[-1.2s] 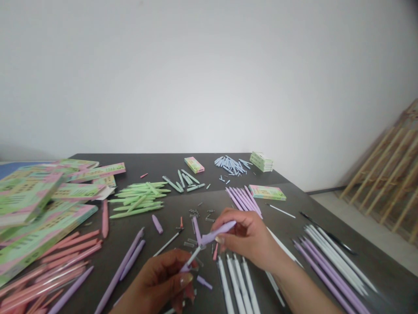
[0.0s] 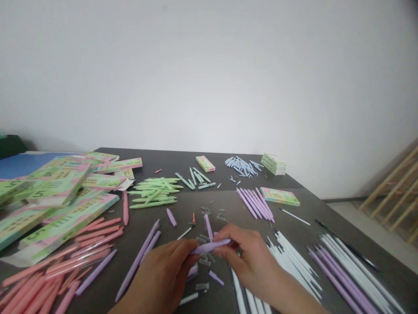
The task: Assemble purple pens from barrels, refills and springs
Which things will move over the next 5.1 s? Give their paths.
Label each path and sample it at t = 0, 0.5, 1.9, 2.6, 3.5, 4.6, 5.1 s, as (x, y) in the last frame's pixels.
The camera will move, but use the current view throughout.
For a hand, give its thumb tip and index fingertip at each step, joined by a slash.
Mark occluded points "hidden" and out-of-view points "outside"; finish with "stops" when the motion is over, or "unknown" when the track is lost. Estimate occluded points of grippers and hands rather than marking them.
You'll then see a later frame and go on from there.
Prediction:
purple pen barrel: (195, 251) (195, 251) (174, 224) (157, 252) (153, 250) (174, 228) (194, 248)
purple pen tip section: (220, 243) (219, 245) (202, 241) (173, 310) (177, 302) (207, 257) (216, 246)
left hand: (193, 256)/(200, 255) (193, 256)/(199, 254) (162, 220)/(171, 203) (159, 222)/(172, 230) (155, 224)/(170, 225) (183, 232)/(170, 206) (191, 255)/(201, 244)
right hand: (216, 248)/(213, 245) (212, 250)/(211, 250) (205, 240)/(203, 257) (176, 300)/outside (180, 293)/(171, 313) (207, 244)/(199, 270) (215, 236)/(219, 261)

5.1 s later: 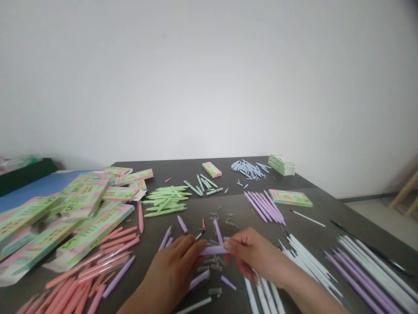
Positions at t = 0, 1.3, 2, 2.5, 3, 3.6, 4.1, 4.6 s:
purple pen barrel: (204, 251) (206, 250) (203, 247) (196, 239) (201, 245) (200, 241) (214, 262) (215, 277)
purple pen tip section: (225, 249) (230, 238) (236, 230) (242, 225) stops
white pen refill: hidden hidden (217, 240) (210, 233) (218, 240) (228, 219) (212, 224) (200, 236)
left hand: (202, 258)/(211, 248) (206, 257)/(209, 262) (204, 251)/(205, 259) (197, 243)/(201, 245) (204, 249)/(205, 256) (200, 248)/(209, 246) (207, 273)/(223, 260) (207, 284)/(220, 281)
right hand: (223, 239)/(229, 263) (224, 248)/(221, 233) (237, 234)/(236, 229) (249, 228)/(244, 224) (233, 230)/(224, 219) (240, 221)/(240, 227) (215, 235)/(215, 244) (204, 251)/(205, 260)

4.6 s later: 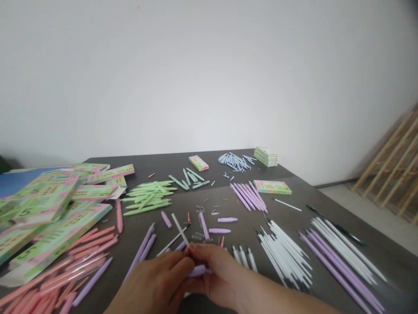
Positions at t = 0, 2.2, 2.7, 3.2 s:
purple pen barrel: (196, 271) (193, 257) (193, 257) hidden
white pen refill: (182, 232) (223, 187) (229, 182) (219, 208)
right hand: (186, 247)/(187, 255) (230, 200)/(226, 202) (234, 194)/(233, 197) (234, 224)/(232, 235)

